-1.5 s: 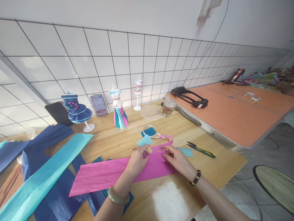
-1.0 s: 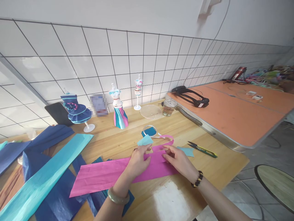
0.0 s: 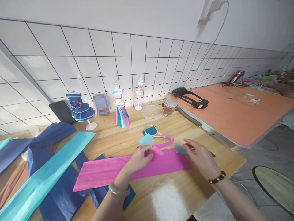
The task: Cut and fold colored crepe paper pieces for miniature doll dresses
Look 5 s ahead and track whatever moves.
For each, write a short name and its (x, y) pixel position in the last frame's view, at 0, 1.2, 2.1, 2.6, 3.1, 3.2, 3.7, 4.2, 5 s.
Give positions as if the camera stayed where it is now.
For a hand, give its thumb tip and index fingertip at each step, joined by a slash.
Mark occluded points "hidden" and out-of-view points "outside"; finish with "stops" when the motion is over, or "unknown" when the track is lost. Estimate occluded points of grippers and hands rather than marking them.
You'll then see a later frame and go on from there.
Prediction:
large pink crepe paper sheet: (126, 169) (127, 169) (125, 169) (125, 169) (124, 170) (123, 170) (124, 170) (130, 169) (135, 167)
yellow and black thread snips: (212, 153) (183, 155) (167, 151) (162, 152) (164, 154) (166, 158) (173, 166) (171, 161) (177, 160)
left hand: (152, 154)/(152, 158) (151, 156)/(156, 149) (149, 158)/(158, 152) (152, 154)/(157, 150) (149, 154)/(154, 154) (149, 155)/(154, 155) (151, 156)/(155, 151) (149, 152)/(149, 145) (142, 158)/(138, 152)
right hand: (186, 146)/(183, 141) (177, 156)/(175, 154) (166, 152)/(170, 159) (163, 151)/(171, 158) (169, 153)/(173, 162) (172, 158)/(176, 167) (171, 163)/(170, 156) (161, 158)/(167, 163) (160, 166)/(156, 158)

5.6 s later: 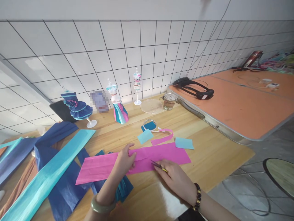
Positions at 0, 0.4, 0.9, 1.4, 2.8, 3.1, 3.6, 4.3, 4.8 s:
large pink crepe paper sheet: (134, 161) (132, 162) (131, 163) (130, 162) (130, 162) (130, 162) (128, 162) stops
yellow and black thread snips: (159, 166) (160, 165) (164, 159) (163, 159) (170, 141) (165, 147) (157, 157) (152, 157) (151, 158)
left hand: (137, 153)/(135, 144) (142, 150)/(139, 142) (143, 147)/(146, 146) (143, 150)/(146, 150) (148, 151)/(150, 153) (147, 150)/(148, 153) (148, 150)/(149, 152) (147, 154)/(150, 147) (147, 154)/(150, 147)
right hand: (156, 168)/(152, 166) (161, 168)/(159, 163) (164, 159)/(163, 160) (162, 162)/(163, 162) (164, 146)/(164, 142) (165, 158)/(167, 162) (157, 158)/(163, 161) (151, 158)/(157, 161) (151, 156)/(157, 161)

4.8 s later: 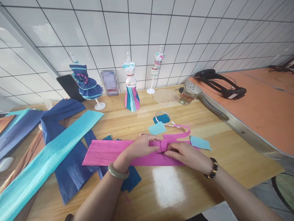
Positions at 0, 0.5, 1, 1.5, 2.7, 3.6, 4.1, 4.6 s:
yellow and black thread snips: (164, 153) (163, 153) (163, 153) (171, 156) (188, 143) (187, 142) (191, 146) (193, 150)
left hand: (160, 148)/(163, 142) (160, 148)/(164, 142) (160, 148)/(165, 142) (157, 149)/(163, 141) (162, 143)/(164, 146) (158, 147)/(161, 142) (156, 148)/(156, 149) (145, 151)/(149, 155)
right hand: (165, 152)/(170, 157) (166, 152)/(171, 158) (165, 153)/(170, 158) (175, 157)/(178, 165) (179, 146)/(177, 138) (180, 144)/(177, 141) (183, 149)/(181, 146) (187, 154)/(184, 154)

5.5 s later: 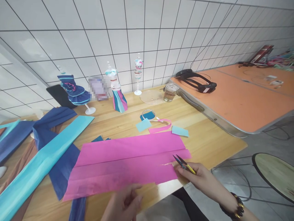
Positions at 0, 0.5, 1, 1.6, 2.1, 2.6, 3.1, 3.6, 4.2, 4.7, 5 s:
large pink crepe paper sheet: (128, 164) (127, 162) (127, 161) (129, 162) (128, 164) (122, 164) (103, 159) (101, 154) (92, 157) (97, 158) (98, 159)
yellow and black thread snips: (185, 165) (185, 157) (183, 140) (153, 131) (150, 134) (155, 134) (152, 121) (145, 119) (144, 124) (150, 129) (151, 132)
left hand: (141, 191)/(141, 189) (126, 143)/(126, 141) (127, 143)/(128, 144) (127, 147)/(128, 150) (127, 147)/(129, 149) (120, 148)/(123, 148) (102, 144)/(102, 146) (97, 141)/(96, 134) (120, 144)/(126, 137) (127, 154)/(135, 154) (129, 156)/(136, 157)
right hand: (178, 168)/(180, 177) (178, 161)/(179, 167) (178, 143)/(177, 147) (152, 133)/(147, 131) (151, 135)/(148, 137) (155, 136)/(153, 138) (150, 123)/(147, 124) (142, 123)/(140, 120) (139, 127)/(139, 122) (146, 134)/(145, 134) (147, 136)/(146, 137)

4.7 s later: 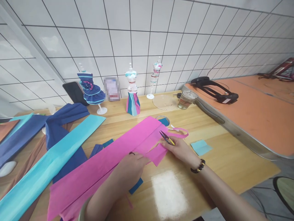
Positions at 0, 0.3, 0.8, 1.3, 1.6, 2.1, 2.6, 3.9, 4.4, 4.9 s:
yellow and black thread snips: (167, 138) (168, 141) (170, 141) (176, 164) (175, 183) (172, 182) (167, 177) (164, 176) (164, 177) (162, 174)
left hand: (142, 164)/(151, 164) (145, 167)/(151, 168) (147, 169)/(152, 171) (148, 170)/(150, 173) (148, 169)/(148, 173) stops
right hand: (163, 143)/(161, 142) (165, 145)/(163, 146) (165, 144)/(163, 144) (174, 155)/(171, 170) (168, 169)/(162, 180) (165, 168)/(159, 181) (161, 165)/(156, 176) (157, 164)/(157, 177) (157, 165)/(157, 178) (156, 161)/(157, 176)

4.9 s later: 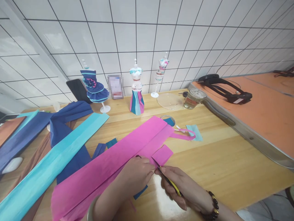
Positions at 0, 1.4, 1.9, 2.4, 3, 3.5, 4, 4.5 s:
right hand: (161, 164)/(162, 180) (160, 166)/(159, 179) (160, 166)/(162, 181) (162, 166)/(160, 178) (162, 167)/(159, 179) (167, 168)/(161, 179) (163, 166)/(161, 180) (162, 166)/(158, 178)

